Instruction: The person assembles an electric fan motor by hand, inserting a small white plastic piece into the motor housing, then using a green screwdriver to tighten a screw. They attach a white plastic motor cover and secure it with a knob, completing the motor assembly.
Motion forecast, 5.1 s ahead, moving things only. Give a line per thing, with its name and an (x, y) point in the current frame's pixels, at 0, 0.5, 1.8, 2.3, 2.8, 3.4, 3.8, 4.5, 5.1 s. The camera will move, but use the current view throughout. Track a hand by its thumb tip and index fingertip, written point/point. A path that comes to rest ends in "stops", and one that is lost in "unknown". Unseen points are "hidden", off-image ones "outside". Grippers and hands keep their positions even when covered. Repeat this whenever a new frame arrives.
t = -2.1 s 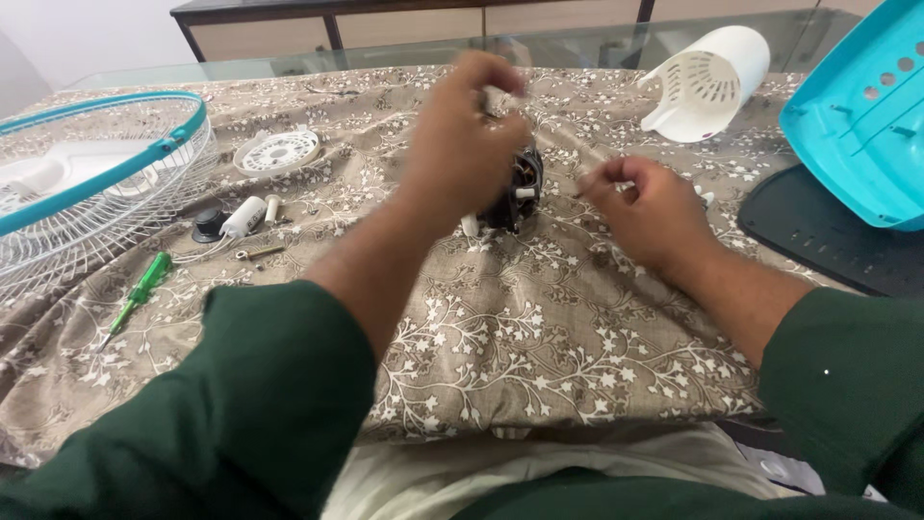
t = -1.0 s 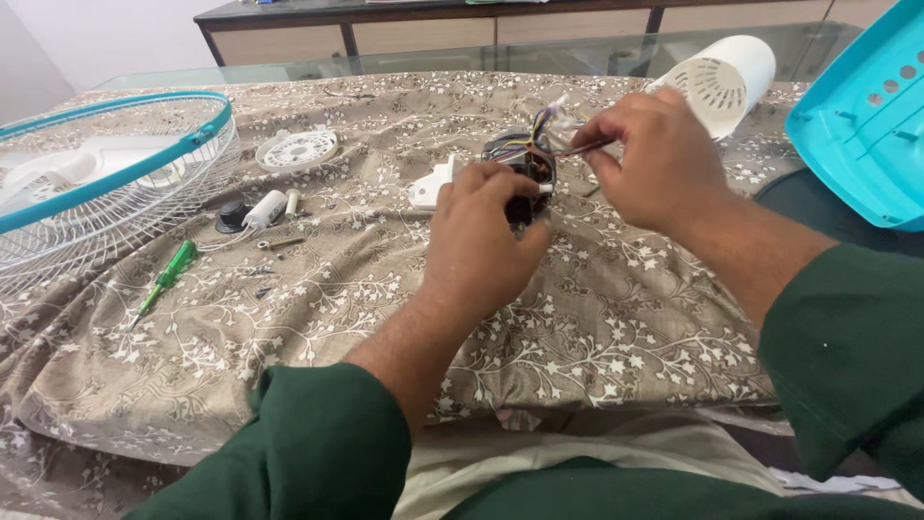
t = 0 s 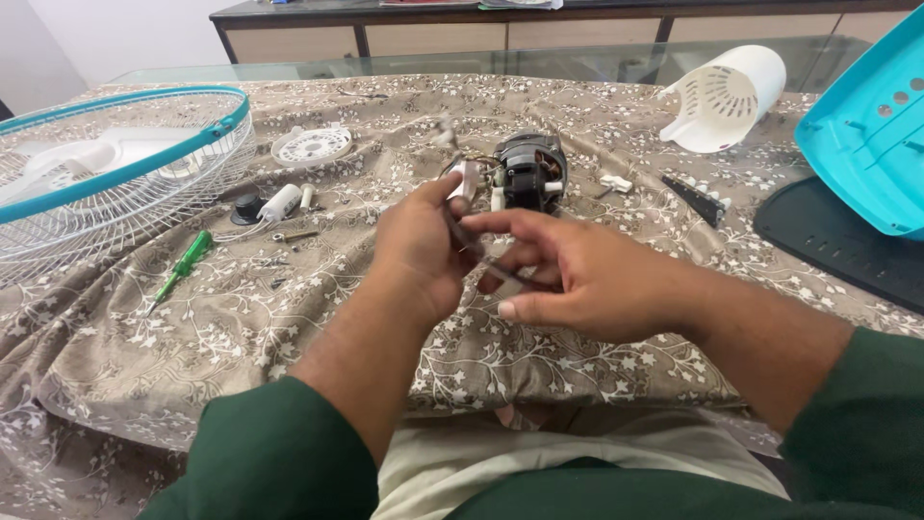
grey fan motor with coloured wires: (530, 170) (530, 170) (541, 166) (486, 155) (501, 165) (588, 216) (598, 244) (593, 244) (579, 233)
left hand: (446, 180)/(460, 182) (473, 228)/(478, 244) (535, 164)/(561, 191) (483, 163)/(481, 177) (490, 175)/(485, 190) (533, 193)/(539, 212) (562, 210)/(558, 242) (556, 203)/(548, 249) (539, 189)/(540, 239)
right hand: (502, 311)/(467, 225) (574, 214)/(567, 208) (620, 173)/(621, 176) (608, 177)/(608, 180) (625, 166)/(624, 162) (713, 117)/(632, 147) (671, 154)/(609, 163) (656, 165)/(616, 177) (706, 123)/(626, 166)

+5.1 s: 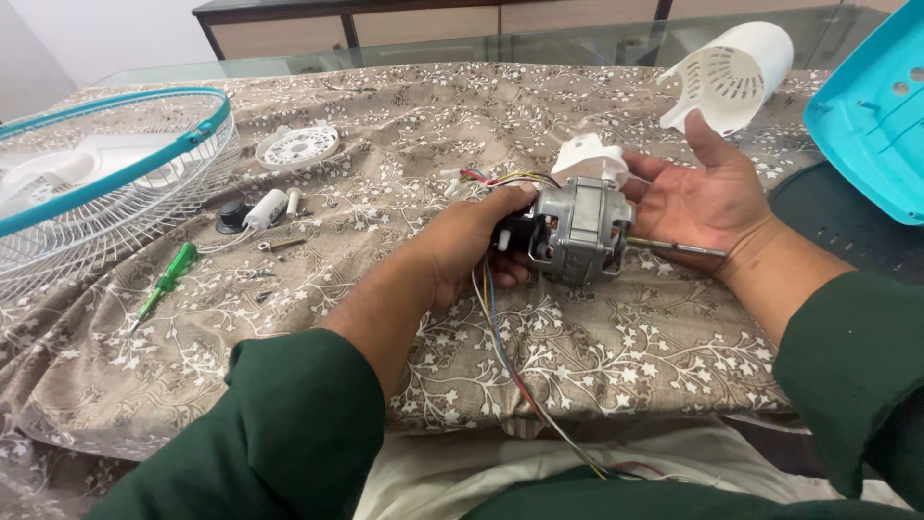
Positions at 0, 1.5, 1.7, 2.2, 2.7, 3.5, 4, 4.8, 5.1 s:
grey fan motor with coloured wires: (570, 231) (563, 225) (563, 225) (563, 225) (561, 226) (516, 207) (474, 171) (464, 175) (461, 170)
left hand: (526, 187)/(529, 239) (450, 194)/(443, 179) (410, 162)/(409, 160) (377, 169)/(355, 156) (512, 179)/(510, 242) (482, 154)/(495, 184) (441, 125)/(448, 147) (424, 139)/(416, 185) (416, 146)/(377, 138)
right hand: (701, 112)/(619, 159) (679, 124)/(613, 153) (679, 122)/(610, 152) (672, 125)/(609, 154) (674, 121)/(605, 153) (678, 114)/(602, 152) (676, 121)/(610, 153) (590, 234)/(588, 225) (684, 188)/(716, 171)

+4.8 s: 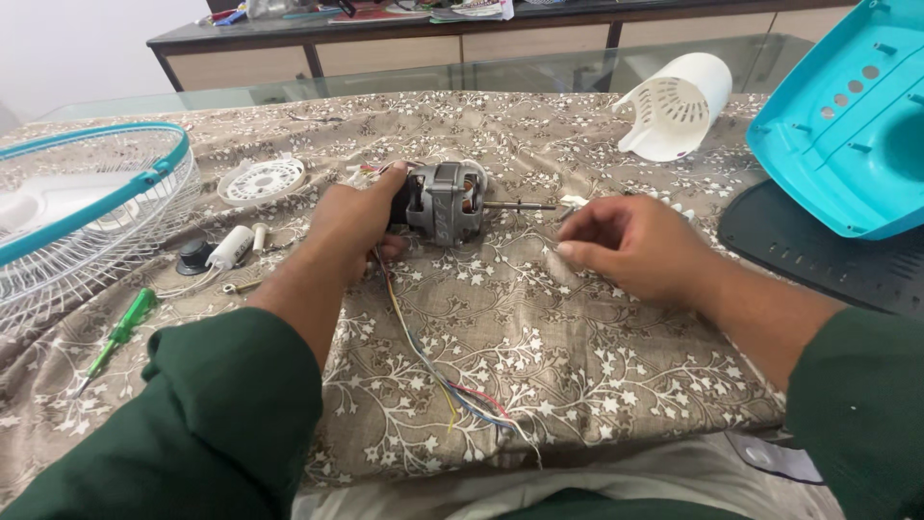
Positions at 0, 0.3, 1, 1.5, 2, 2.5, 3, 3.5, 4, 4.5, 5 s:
switch block with four white buttons: hidden (653, 207) (689, 187) (639, 234) (633, 237) (623, 247) (536, 247) (511, 264) (498, 270) (497, 290) (496, 296)
left hand: (398, 167)/(393, 212) (391, 176)/(351, 169) (599, 255)/(576, 237) (607, 266)/(591, 216) (607, 280)/(599, 212) (597, 278)/(588, 224) (521, 270)/(516, 229) (485, 263)/(495, 250) (485, 284)/(497, 234) (490, 260)/(489, 255) (501, 289)/(482, 252)
right hand: (569, 256)/(566, 246) (656, 206)/(685, 188) (687, 217)/(722, 177) (654, 264)/(639, 212) (644, 265)/(635, 221) (645, 282)/(639, 233) (581, 262)/(568, 223) (578, 235)/(544, 242) (565, 224)/(524, 241) (524, 266)/(508, 256) (527, 294)/(510, 253)

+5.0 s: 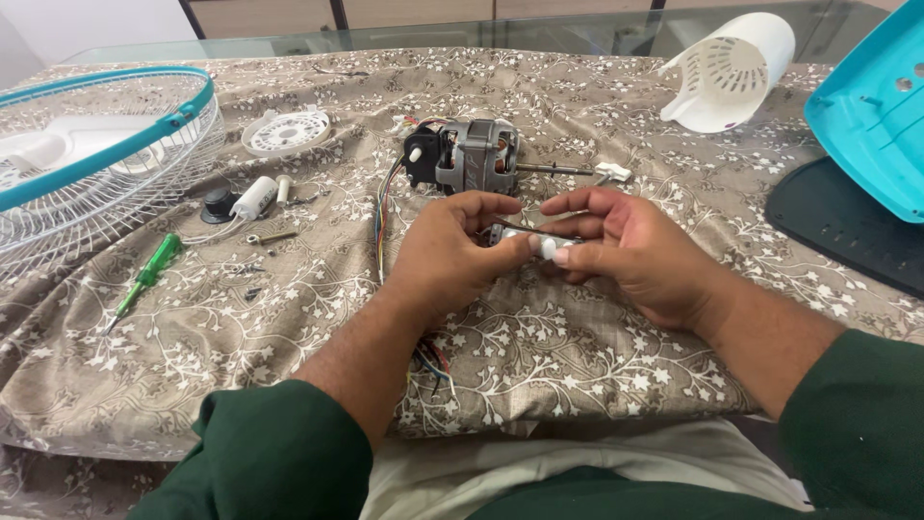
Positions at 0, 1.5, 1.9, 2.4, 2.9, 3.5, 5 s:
switch block with four white buttons: (540, 246) (724, 194) (796, 167) (817, 182) (820, 186) (824, 193) (824, 193)
left hand: (536, 246)/(515, 210) (686, 201)/(665, 189) (711, 207)/(682, 163) (687, 199)/(660, 162) (590, 180)/(576, 160) (353, 261)/(395, 249) (555, 196)/(548, 187)
right hand: (562, 254)/(544, 213) (698, 224)/(694, 196) (786, 192)/(810, 167) (784, 200)/(821, 165) (693, 182)/(715, 151) (535, 236)/(548, 211) (674, 195)/(669, 208)

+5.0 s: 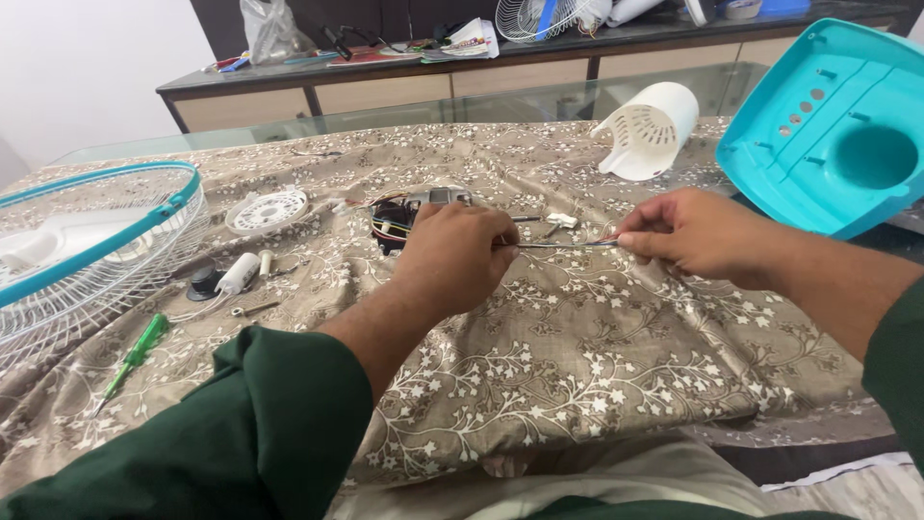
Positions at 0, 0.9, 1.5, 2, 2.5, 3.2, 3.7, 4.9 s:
grey fan motor with coloured wires: (427, 209) (427, 209) (427, 209) (427, 209) (435, 229) (443, 229) (443, 231) (438, 218)
white vented plastic motor cover: (648, 130) (648, 130) (648, 130) (648, 130) (648, 130) (648, 130) (648, 130) (670, 100)
left hand: (514, 254)/(508, 246) (396, 275)/(379, 275) (294, 197)/(302, 207) (366, 238)/(376, 200) (423, 253)/(391, 219) (458, 264)/(406, 239) (391, 255)/(411, 210) (418, 274)/(385, 191)
right hand: (619, 243)/(618, 253) (594, 231)/(600, 242) (546, 261)/(554, 259) (554, 278)/(562, 273) (550, 286)/(557, 283) (547, 291)/(552, 284) (552, 291)/(557, 282) (657, 150)/(699, 119)

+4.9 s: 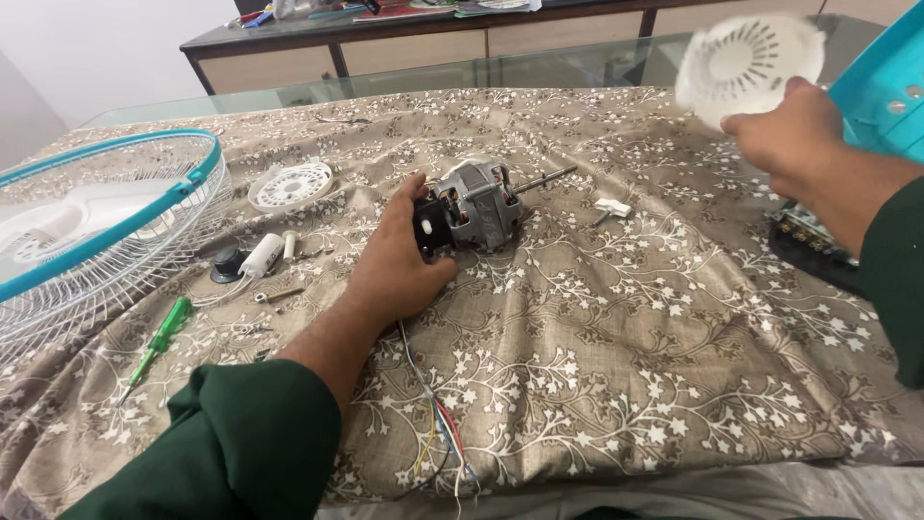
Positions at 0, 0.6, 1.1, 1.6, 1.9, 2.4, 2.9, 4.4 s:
grey fan motor with coloured wires: (474, 208) (448, 235) stops
white vented plastic motor cover: (749, 66) (600, 103) (526, 236) (565, 261) (588, 228) (596, 214) (605, 205) (603, 158)
left hand: (448, 266)/(414, 172) (416, 272)/(381, 187) (471, 264)/(401, 175) (518, 287)/(457, 174) (440, 315)/(457, 265) (368, 366)/(389, 355) (251, 48)/(271, 53) (557, 264)/(582, 292)
right hand: (727, 127)/(781, 89) (649, 192)/(650, 129) (657, 256)/(587, 240) (640, 264)/(577, 220) (630, 227)/(599, 235) (639, 222)/(609, 235) (643, 221)/(612, 231) (655, 198)/(620, 208)

